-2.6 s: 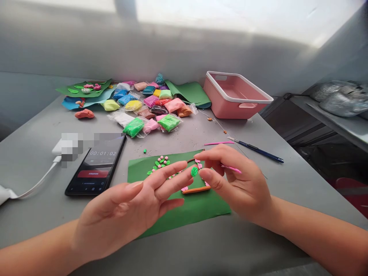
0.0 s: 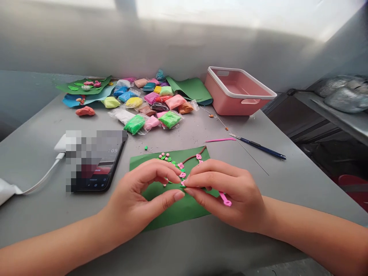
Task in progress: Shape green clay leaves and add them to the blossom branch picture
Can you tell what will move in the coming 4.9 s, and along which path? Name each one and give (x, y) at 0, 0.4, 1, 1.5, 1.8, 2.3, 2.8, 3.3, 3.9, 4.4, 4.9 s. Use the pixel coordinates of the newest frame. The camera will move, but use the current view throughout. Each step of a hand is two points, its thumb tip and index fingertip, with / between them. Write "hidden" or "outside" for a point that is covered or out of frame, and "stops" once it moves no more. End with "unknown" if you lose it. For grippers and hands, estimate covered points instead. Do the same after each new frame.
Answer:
pink plastic sculpting tool: (221, 195) (235, 175) (211, 148) (208, 159) (206, 162) (203, 165) (202, 166) stops
green clay leaf: (183, 184) hidden hidden hidden hidden hidden hidden hidden hidden (180, 175) (181, 177)
left hand: (179, 192)/(179, 186) (174, 183)/(177, 182) (182, 174)/(183, 169) (182, 176)/(184, 170) (183, 177)/(186, 170) (182, 176)/(186, 170) (178, 174)/(183, 170) (177, 174)/(184, 171) (176, 173)/(182, 169) (170, 173)/(181, 165) (172, 176)/(184, 173)
right hand: (191, 186)/(186, 192) (209, 167)/(193, 178) (203, 148)/(207, 148) (195, 163)/(203, 161) (193, 166)/(200, 165) (189, 168)/(196, 170) (190, 169)/(195, 170) (189, 170)/(196, 170) (189, 173)/(194, 173) (188, 176)/(193, 176) (188, 176)/(193, 178)

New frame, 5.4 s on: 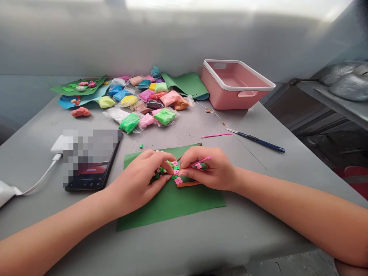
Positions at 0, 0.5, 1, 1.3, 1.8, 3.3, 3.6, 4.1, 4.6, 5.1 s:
left hand: (165, 173)/(175, 163) (165, 172)/(172, 163) (166, 173)/(173, 162) (166, 173)/(172, 162) (167, 174)/(175, 163) (166, 173)/(173, 162) (166, 173)/(173, 162) (165, 173)/(174, 164) (163, 171)/(173, 168) (165, 180)/(179, 176)

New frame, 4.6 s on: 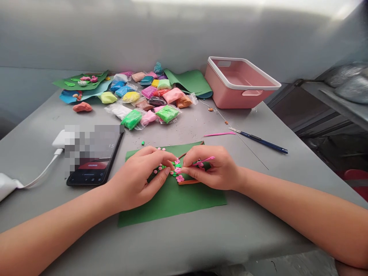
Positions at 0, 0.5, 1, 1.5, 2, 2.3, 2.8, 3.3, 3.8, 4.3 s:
pink plastic sculpting tool: (195, 164) (197, 164) (197, 165) (197, 164) (210, 149) (213, 129) (215, 127) (217, 128) (212, 133) (212, 163)
left hand: (165, 169)/(174, 166) (167, 178)/(181, 174) (165, 177)/(178, 174) (165, 178)/(179, 174) (151, 151)/(157, 146) (140, 140)/(150, 135) (144, 143)/(149, 144) (143, 140)/(149, 140) (154, 150)/(158, 148) (167, 155)/(170, 146)
right hand: (182, 172)/(186, 173) (184, 170)/(187, 172) (185, 168)/(190, 172) (185, 169)/(190, 172) (195, 151)/(202, 153) (210, 123)/(203, 125) (212, 119)/(206, 128) (210, 119)/(202, 129) (207, 126)/(197, 138) (197, 154)/(189, 153)

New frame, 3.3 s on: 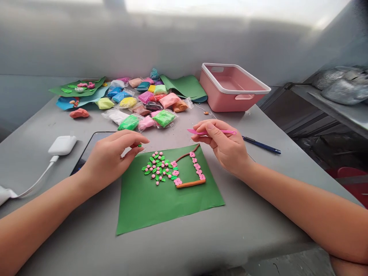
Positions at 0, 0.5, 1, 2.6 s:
pink plastic sculpting tool: (212, 132) (208, 137) (207, 166) (207, 201)
left hand: (141, 145)/(147, 145) (151, 154)/(155, 153) (164, 159)/(167, 150) (173, 181)/(175, 170)
right hand: (205, 124)/(198, 133) (202, 130)/(193, 141) (193, 157)/(186, 156) (177, 179)/(176, 183)

